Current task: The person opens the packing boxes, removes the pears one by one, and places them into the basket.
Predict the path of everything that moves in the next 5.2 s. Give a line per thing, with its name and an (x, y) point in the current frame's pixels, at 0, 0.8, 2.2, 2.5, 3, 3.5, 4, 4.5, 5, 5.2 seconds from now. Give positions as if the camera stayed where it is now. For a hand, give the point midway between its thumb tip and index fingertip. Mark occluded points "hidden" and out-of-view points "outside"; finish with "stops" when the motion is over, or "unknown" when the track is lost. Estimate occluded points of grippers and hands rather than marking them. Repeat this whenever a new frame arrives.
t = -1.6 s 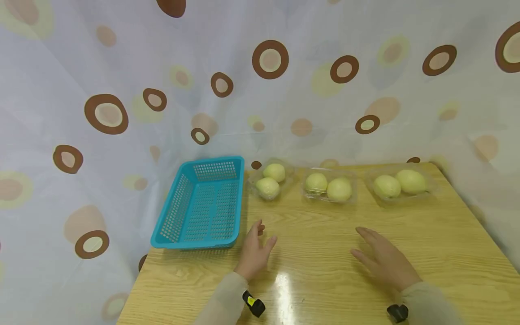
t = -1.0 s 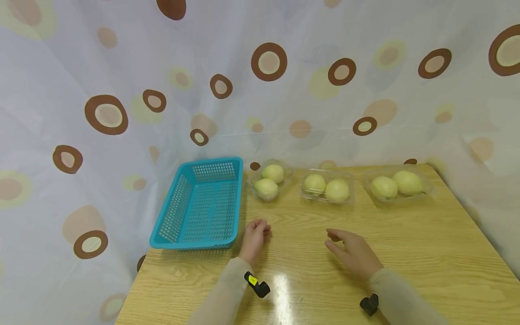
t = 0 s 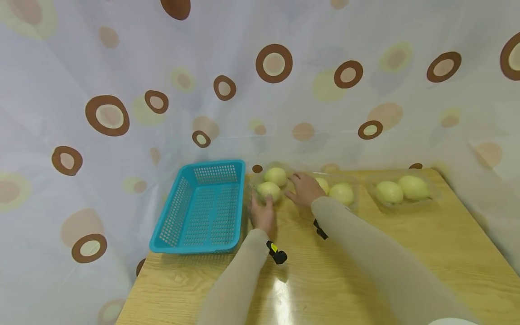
clear plastic clamshell box: (272, 184) (272, 183) (271, 199) (272, 205) (274, 214) (276, 218) stops
pale yellow pear: (268, 191) (271, 190) (268, 206) (267, 212) (269, 220) (268, 223) stops
pale yellow pear: (275, 177) (275, 176) (275, 190) (276, 196) (281, 204) (284, 209) (288, 213) stops
left hand: (267, 190) (272, 184) (269, 199) (268, 205) (270, 212) (268, 215) (263, 218) (262, 222) stops
right hand: (292, 183) (284, 185) (284, 200) (284, 209) (288, 218) (289, 223) (289, 228) stops

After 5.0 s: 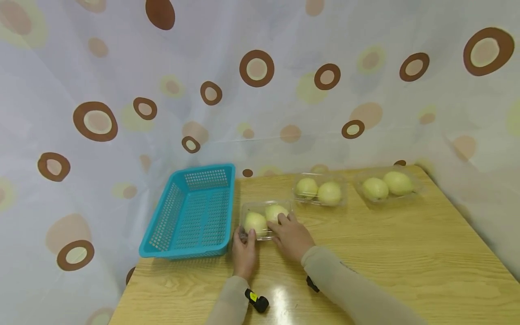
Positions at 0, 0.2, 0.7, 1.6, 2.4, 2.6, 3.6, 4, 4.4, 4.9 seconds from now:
left hand: (252, 224) (252, 224) (250, 225) (287, 236) stops
right hand: (275, 228) (274, 227) (290, 228) (297, 234) (296, 232) (296, 233) (298, 230) stops

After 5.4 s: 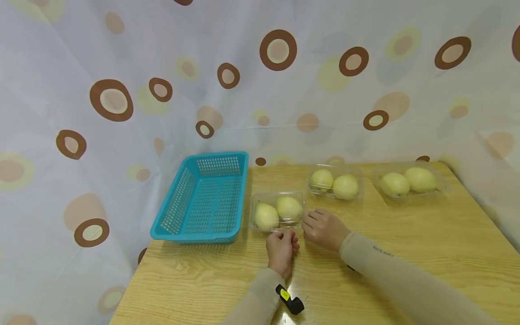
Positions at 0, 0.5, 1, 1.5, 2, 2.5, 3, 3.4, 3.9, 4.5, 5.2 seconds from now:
right hand: (309, 222) (309, 222) (309, 221) (314, 210) (309, 222) (309, 216) (308, 210) (307, 194) (306, 183) (307, 186) (310, 214)

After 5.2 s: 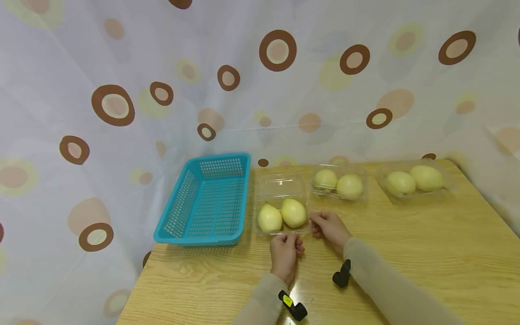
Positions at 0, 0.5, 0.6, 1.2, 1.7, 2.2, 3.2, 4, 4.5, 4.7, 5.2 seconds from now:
pale yellow pear: (270, 218) (270, 218) (270, 218) (270, 218) (270, 218) (272, 218) (271, 220) (272, 220) (274, 209) (272, 201) (254, 185)
left hand: (303, 232) (303, 233) (303, 232) (303, 232) (299, 234) (289, 210) (286, 220) (286, 223) (285, 212) (283, 204) (264, 182)
right hand: (313, 215) (314, 223) stops

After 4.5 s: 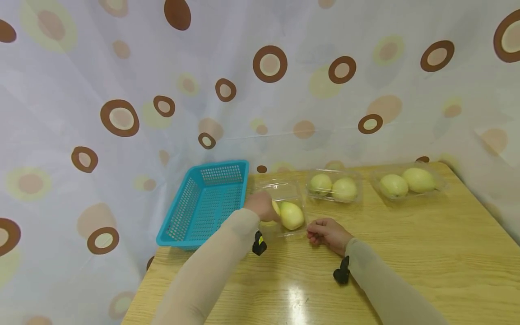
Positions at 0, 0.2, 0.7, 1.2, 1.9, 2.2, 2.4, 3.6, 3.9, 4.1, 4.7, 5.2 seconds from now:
pale yellow pear: (270, 211) (267, 203) (250, 188) (235, 186) (212, 198) (205, 206) (203, 208) (206, 214) (212, 207) stops
left hand: (281, 214) (279, 206) (260, 186) (245, 180) (221, 194) (214, 200) (213, 203) (213, 206) (221, 194) (234, 186) (278, 189) (293, 204)

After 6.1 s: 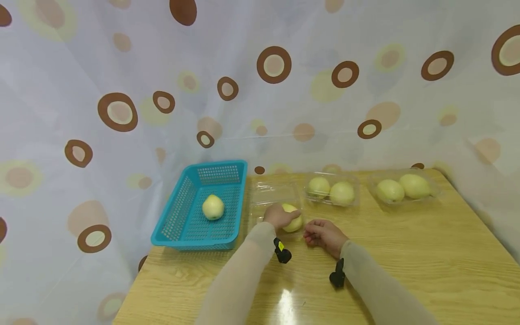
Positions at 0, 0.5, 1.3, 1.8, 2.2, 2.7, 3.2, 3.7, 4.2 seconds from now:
pale yellow pear: (291, 218) (290, 217) (289, 218) (290, 216) (292, 209) (286, 197) (265, 184) (233, 172) (210, 176)
left hand: (296, 209) (296, 210) (294, 211) (295, 208) (297, 201) (292, 187) (269, 176) (240, 165) (219, 169)

